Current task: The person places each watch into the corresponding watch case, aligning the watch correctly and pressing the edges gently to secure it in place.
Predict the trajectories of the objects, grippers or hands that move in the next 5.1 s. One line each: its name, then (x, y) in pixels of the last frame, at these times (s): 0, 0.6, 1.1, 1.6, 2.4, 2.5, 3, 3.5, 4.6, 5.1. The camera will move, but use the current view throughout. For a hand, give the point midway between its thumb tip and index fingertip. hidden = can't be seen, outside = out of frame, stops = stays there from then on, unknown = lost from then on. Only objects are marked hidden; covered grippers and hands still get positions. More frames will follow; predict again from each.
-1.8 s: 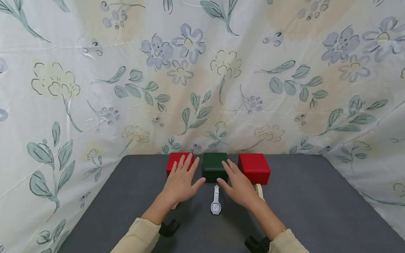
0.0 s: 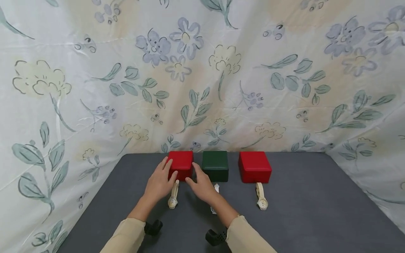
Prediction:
white watch cushion: hidden hidden hidden (180, 166) (180, 166) (180, 166) (181, 167) (179, 161) (166, 173) (166, 173)
left hand: (175, 167) (172, 164) (172, 167) (171, 158) (176, 163) (179, 164) (182, 167) (180, 162) (167, 172) (167, 172)
right hand: (190, 171) (189, 166) (189, 168) (186, 173) (186, 174) (186, 174) (187, 173) (188, 172) (172, 196) (172, 194)

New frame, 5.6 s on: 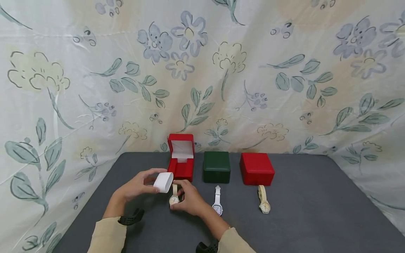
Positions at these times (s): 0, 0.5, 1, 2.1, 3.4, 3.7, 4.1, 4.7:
cream wristwatch: (174, 197) (176, 194) (181, 190) (180, 170) (179, 172) (178, 167) (179, 166) (191, 174)
white watch cushion: (163, 182) (163, 195) (171, 190) (170, 171) (170, 171) (169, 166) (172, 165) (184, 172)
left hand: (164, 180) (167, 193) (174, 188) (170, 172) (172, 172) (170, 166) (174, 166) (182, 172)
right hand: (172, 195) (174, 191) (179, 186) (181, 182) (182, 178) (181, 175) (184, 174) (190, 171)

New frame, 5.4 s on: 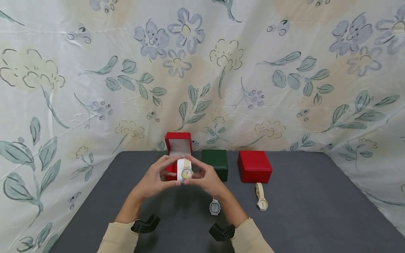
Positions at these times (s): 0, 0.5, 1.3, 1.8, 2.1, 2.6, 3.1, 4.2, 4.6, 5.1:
cream wristwatch: (187, 172) (184, 173) (185, 172) (189, 172) (191, 175) (191, 171) (191, 171) (178, 161) (177, 161) (179, 164)
white watch cushion: (183, 171) (181, 172) (184, 172) (188, 172) (191, 173) (190, 173) (189, 173) (177, 163) (177, 163) (178, 166)
left hand: (182, 171) (180, 171) (183, 171) (186, 173) (188, 173) (188, 172) (187, 172) (177, 162) stops

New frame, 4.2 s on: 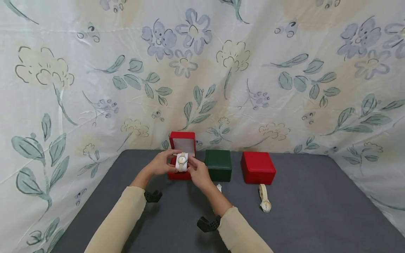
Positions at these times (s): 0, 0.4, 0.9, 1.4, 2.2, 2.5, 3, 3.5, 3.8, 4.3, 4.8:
left hand: (181, 161) (181, 161) (182, 164) (181, 165) (174, 136) (174, 139) (174, 149) (174, 158) (173, 158) (185, 150) (209, 156)
right hand: (188, 163) (187, 164) (187, 165) (185, 168) (192, 168) (193, 164) (196, 156) (192, 163) (192, 162) (209, 153) (226, 157)

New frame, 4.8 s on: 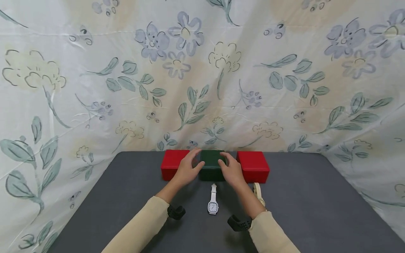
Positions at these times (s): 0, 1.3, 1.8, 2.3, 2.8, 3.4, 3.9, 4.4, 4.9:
green watch box: (212, 165) (213, 163) (214, 161) (213, 159) stops
white watch cushion: hidden (213, 168) (213, 168) (213, 168) (214, 165) (215, 160) (209, 162) (203, 171) (202, 170)
left hand: (204, 156) (206, 158) (205, 146) (212, 160) (215, 167) (217, 160) (211, 161) (204, 170) (203, 168)
right hand: (221, 157) (222, 168) (222, 169) (222, 169) (222, 169) (222, 169) (222, 169) (221, 168) (217, 166)

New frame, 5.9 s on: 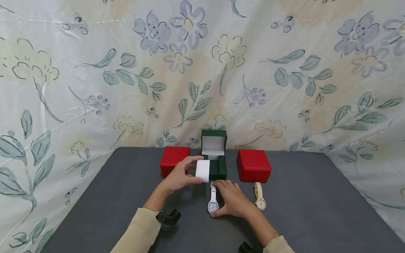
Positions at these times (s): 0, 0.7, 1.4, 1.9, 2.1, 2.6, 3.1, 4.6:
white wristwatch: (213, 202) (221, 189) (221, 185) (212, 162) (210, 161) (201, 155) (211, 164) (212, 170)
white watch cushion: (202, 171) (204, 185) (209, 186) (202, 167) (201, 165) (195, 159) (207, 166) (212, 172)
left hand: (204, 169) (206, 183) (211, 185) (203, 167) (201, 163) (195, 157) (206, 165) (212, 171)
right hand: (212, 200) (216, 190) (214, 187) (212, 174) (211, 174) (206, 175) (214, 164) (215, 170)

